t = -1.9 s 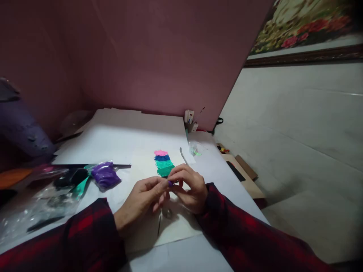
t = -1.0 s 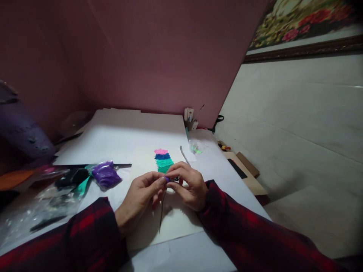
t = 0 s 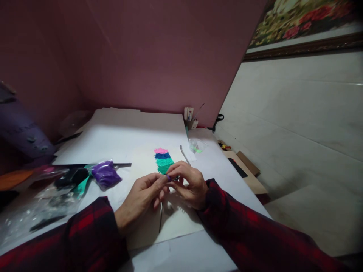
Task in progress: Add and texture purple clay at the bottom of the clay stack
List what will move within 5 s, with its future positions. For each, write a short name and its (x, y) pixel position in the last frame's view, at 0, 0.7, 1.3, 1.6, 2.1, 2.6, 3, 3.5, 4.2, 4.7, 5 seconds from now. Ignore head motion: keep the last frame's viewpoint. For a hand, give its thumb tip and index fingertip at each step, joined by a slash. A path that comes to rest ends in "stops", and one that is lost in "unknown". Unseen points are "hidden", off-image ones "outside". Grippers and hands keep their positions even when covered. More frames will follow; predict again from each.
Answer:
right hand: (170, 184)/(168, 180) (168, 185)/(165, 179) (169, 185)/(166, 180) (168, 184)/(166, 180) (168, 186)/(167, 181) (168, 187)/(168, 183) (169, 186)/(169, 183) (166, 190)/(168, 183) stops

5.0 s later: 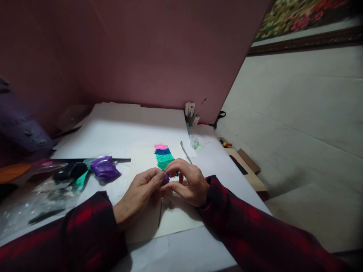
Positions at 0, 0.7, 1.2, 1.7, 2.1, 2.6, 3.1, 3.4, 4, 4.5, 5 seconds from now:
right hand: (166, 184)/(168, 178) (168, 182)/(169, 178) (167, 183)/(168, 176) (168, 181)/(169, 177) (167, 183)/(168, 177) (167, 183)/(167, 177) (167, 184)/(168, 179) (169, 182)/(169, 179) (166, 185)/(167, 179) (166, 188)/(170, 182) (163, 197)/(169, 183)

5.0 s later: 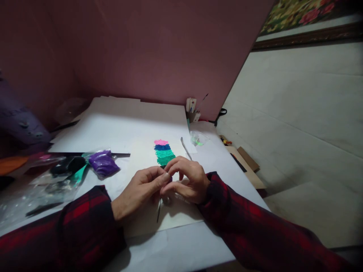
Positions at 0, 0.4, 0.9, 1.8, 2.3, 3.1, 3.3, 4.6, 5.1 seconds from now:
right hand: (162, 192)/(169, 179) (165, 185)/(169, 176) (165, 185)/(168, 175) (167, 180)/(169, 176) (167, 179)/(168, 173) (165, 183)/(167, 174) (166, 183)/(169, 176) stops

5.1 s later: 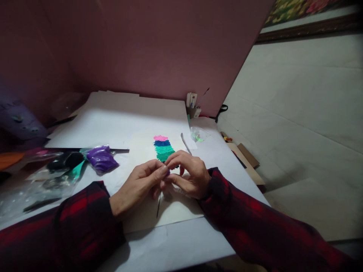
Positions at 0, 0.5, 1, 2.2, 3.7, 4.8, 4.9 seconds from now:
right hand: (166, 176)/(168, 172) (164, 179)/(168, 169) (166, 177)/(167, 171) (168, 176)/(168, 171) (164, 181)/(167, 173) (163, 183)/(167, 173) (165, 181)/(168, 173)

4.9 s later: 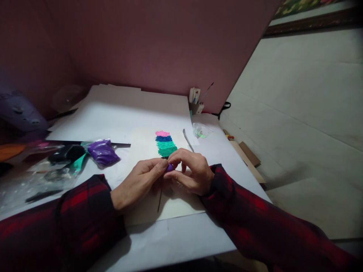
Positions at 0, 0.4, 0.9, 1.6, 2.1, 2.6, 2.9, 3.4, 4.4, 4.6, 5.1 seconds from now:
left hand: (171, 161)/(166, 181) (173, 166)/(168, 175) (171, 164)/(169, 168) (172, 164)/(169, 170) (172, 165)/(168, 171) (168, 161)/(171, 164) (173, 162)/(172, 171) (172, 164)/(168, 174) (172, 165)/(171, 169) (172, 165)/(171, 167) (172, 164)/(167, 172)
right hand: (167, 176)/(169, 168) (169, 172)/(168, 168) (169, 170)/(170, 162) (169, 171)/(168, 166) (169, 173)/(168, 168) (171, 166)/(168, 160) (172, 168)/(168, 161) (168, 172)/(166, 162) (173, 165)/(169, 162) stops

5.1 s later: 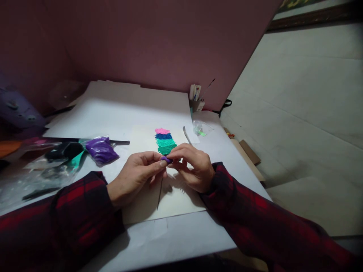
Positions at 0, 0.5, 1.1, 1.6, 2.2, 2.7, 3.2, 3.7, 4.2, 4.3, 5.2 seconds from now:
left hand: (172, 162)/(166, 170) (170, 161)/(171, 164) (170, 162)/(171, 167) (173, 162)/(173, 164) (172, 162)/(167, 171) (172, 163)/(171, 167) (171, 162)/(171, 163) (173, 164)/(169, 171) (172, 163)/(167, 169) (172, 164)/(168, 170) (173, 161)/(169, 168)
right hand: (172, 164)/(167, 161) (173, 158)/(172, 160) (173, 161)/(168, 161) (173, 162)/(169, 162) (176, 159)/(168, 159) (172, 161)/(167, 159) (173, 162)/(169, 160) (177, 158)/(167, 157) (173, 163)/(167, 160) (172, 164)/(167, 160) (172, 168)/(167, 163)

